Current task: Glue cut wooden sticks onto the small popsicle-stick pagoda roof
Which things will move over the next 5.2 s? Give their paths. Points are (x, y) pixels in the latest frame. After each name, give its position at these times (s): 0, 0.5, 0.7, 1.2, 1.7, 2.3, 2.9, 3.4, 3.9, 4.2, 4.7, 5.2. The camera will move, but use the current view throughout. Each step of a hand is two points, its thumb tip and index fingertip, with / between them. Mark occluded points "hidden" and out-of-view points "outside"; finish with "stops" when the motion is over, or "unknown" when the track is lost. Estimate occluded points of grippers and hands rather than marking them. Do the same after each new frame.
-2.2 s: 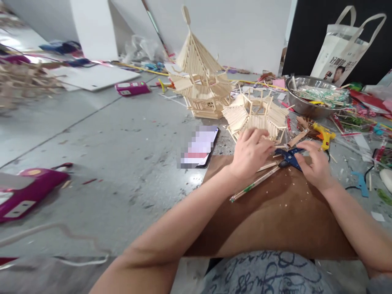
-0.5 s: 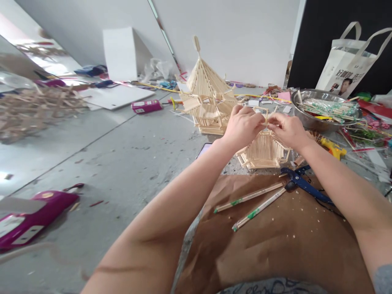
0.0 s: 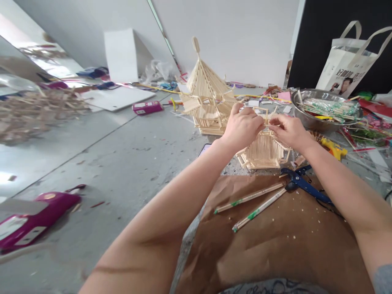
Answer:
yellow hot glue gun: (333, 148) (333, 148) (333, 148) (334, 150) (340, 145) (341, 141) (327, 151) (326, 152) (325, 152) (324, 153) (328, 150) (332, 162)
short cut wooden stick: (266, 125) (266, 125) (267, 125) (270, 134) (284, 161) (283, 158) (279, 152) (279, 152) (279, 152) (279, 152) (275, 149) (270, 144)
left hand: (263, 124)/(259, 130) (264, 125)/(260, 127) (266, 124)/(262, 127) (267, 140)/(267, 144) (286, 160)/(281, 166) (282, 159)/(282, 164) (278, 156)/(277, 159) (277, 156)/(277, 160) (279, 156)/(278, 160) (278, 156)/(277, 160) (277, 149)/(273, 156) (269, 140)/(268, 146)
right hand: (269, 128)/(267, 125) (269, 127)/(268, 129) (272, 127)/(271, 123) (332, 151)/(345, 157) (340, 146)/(344, 153) (330, 159)/(328, 152) (315, 164)/(315, 165) (315, 164)/(317, 167) (314, 164)/(319, 169) (314, 163)/(320, 169) (314, 164)/(314, 162) (314, 175)/(317, 171)

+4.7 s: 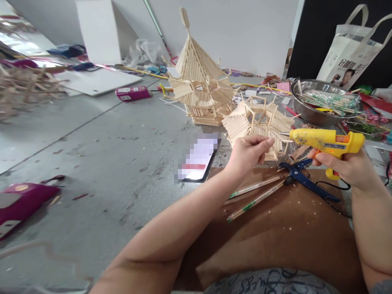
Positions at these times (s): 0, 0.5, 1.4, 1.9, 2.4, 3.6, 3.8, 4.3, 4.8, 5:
yellow hot glue gun: (330, 142) (334, 155) (319, 164) (320, 164) (321, 162) (327, 138) (330, 138) stops
short cut wooden stick: (273, 140) (268, 134) (269, 138) (269, 138) (268, 138) (273, 139) (272, 138) (273, 136) (270, 114) (264, 114)
left hand: (276, 141)/(271, 148) (267, 130)/(266, 137) (268, 133)/(268, 138) (266, 133)/(268, 138) (266, 133)/(269, 139) (275, 136)/(267, 148) (275, 137)/(268, 149) (274, 135)/(273, 145) (275, 143)/(267, 145) (255, 131)/(252, 126)
right hand: (314, 157)/(314, 155) (314, 168)/(317, 164) (305, 172)/(310, 164) (305, 170)/(311, 164) (306, 169)/(312, 163) (325, 135)/(338, 145) (319, 126)/(324, 131) (275, 139)/(270, 135) (274, 112)/(272, 116) (270, 114)/(270, 118)

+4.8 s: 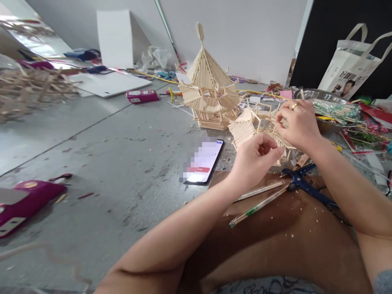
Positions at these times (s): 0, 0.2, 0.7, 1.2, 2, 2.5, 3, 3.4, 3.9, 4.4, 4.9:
left hand: (281, 149)/(274, 151) (263, 137)/(259, 133) (256, 133)/(254, 127) (256, 133)/(254, 127) (267, 123)/(268, 121) (268, 122)/(267, 124) (267, 121)/(267, 125) (264, 120)/(266, 124) (265, 120)/(265, 122) (265, 125)/(269, 120) (259, 125)/(261, 115)
right hand: (280, 120)/(277, 123) (275, 121)/(275, 125) (273, 121)/(272, 125) (270, 120)/(272, 126) (270, 120)/(269, 123) (272, 123)/(269, 123) (274, 126)/(275, 125) (273, 124)/(276, 125) (273, 124)/(275, 125) (276, 127)/(274, 122) (280, 128)/(275, 122)

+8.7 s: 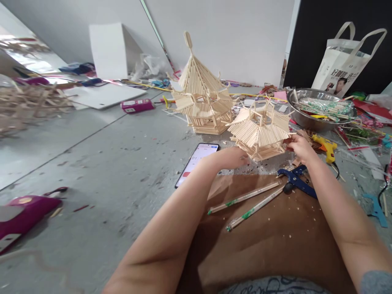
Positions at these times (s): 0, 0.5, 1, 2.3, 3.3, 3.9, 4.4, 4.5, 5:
right hand: (287, 146)/(283, 139) (280, 148)/(278, 146) (281, 150)/(281, 153) (298, 157)/(297, 159) (314, 153)/(312, 153) (310, 158)/(310, 153) (309, 158)/(310, 158) (308, 156)/(310, 157) (302, 134)/(301, 136)

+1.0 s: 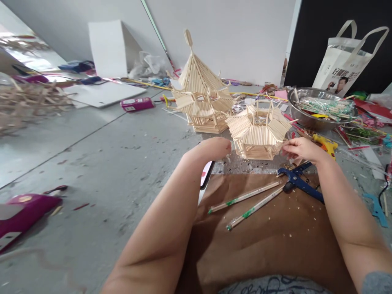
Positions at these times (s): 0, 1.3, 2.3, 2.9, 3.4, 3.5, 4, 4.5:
thin wooden stick: hidden hidden hidden hidden hidden hidden (297, 130) (280, 146)
left hand: (226, 151)/(229, 154) (273, 179)/(269, 181) (276, 175)/(273, 178) (275, 176)/(272, 179) (277, 174)/(273, 176) (276, 175)/(273, 175) (277, 158)/(278, 153) (275, 153)/(273, 155)
right hand: (282, 149)/(282, 152) (299, 156)/(298, 158) (314, 153)/(313, 153) (310, 157)/(310, 153) (310, 157)/(311, 158) (308, 155)/(311, 157) (303, 134)/(302, 135) (279, 149)/(276, 144)

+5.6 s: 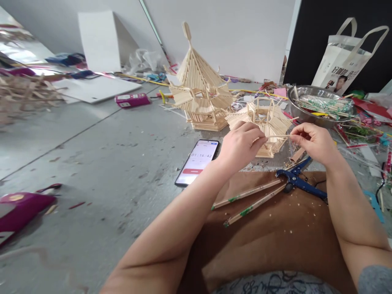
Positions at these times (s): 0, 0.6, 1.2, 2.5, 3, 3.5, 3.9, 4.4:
thin wooden stick: (277, 137) (266, 114) (265, 114) (266, 114) (264, 112) (263, 111) (261, 113) (260, 114)
left hand: (265, 137)/(263, 141) (252, 120)/(255, 111) (255, 117)/(257, 112) (259, 114)/(260, 115) (260, 113)/(259, 116) (257, 113)/(258, 116) (251, 113)/(248, 118) (251, 112)/(250, 116)
right hand: (290, 138)/(291, 139) (275, 117)/(275, 117) (273, 116)/(275, 117) (273, 117)/(275, 119) (270, 117)/(269, 117) stops

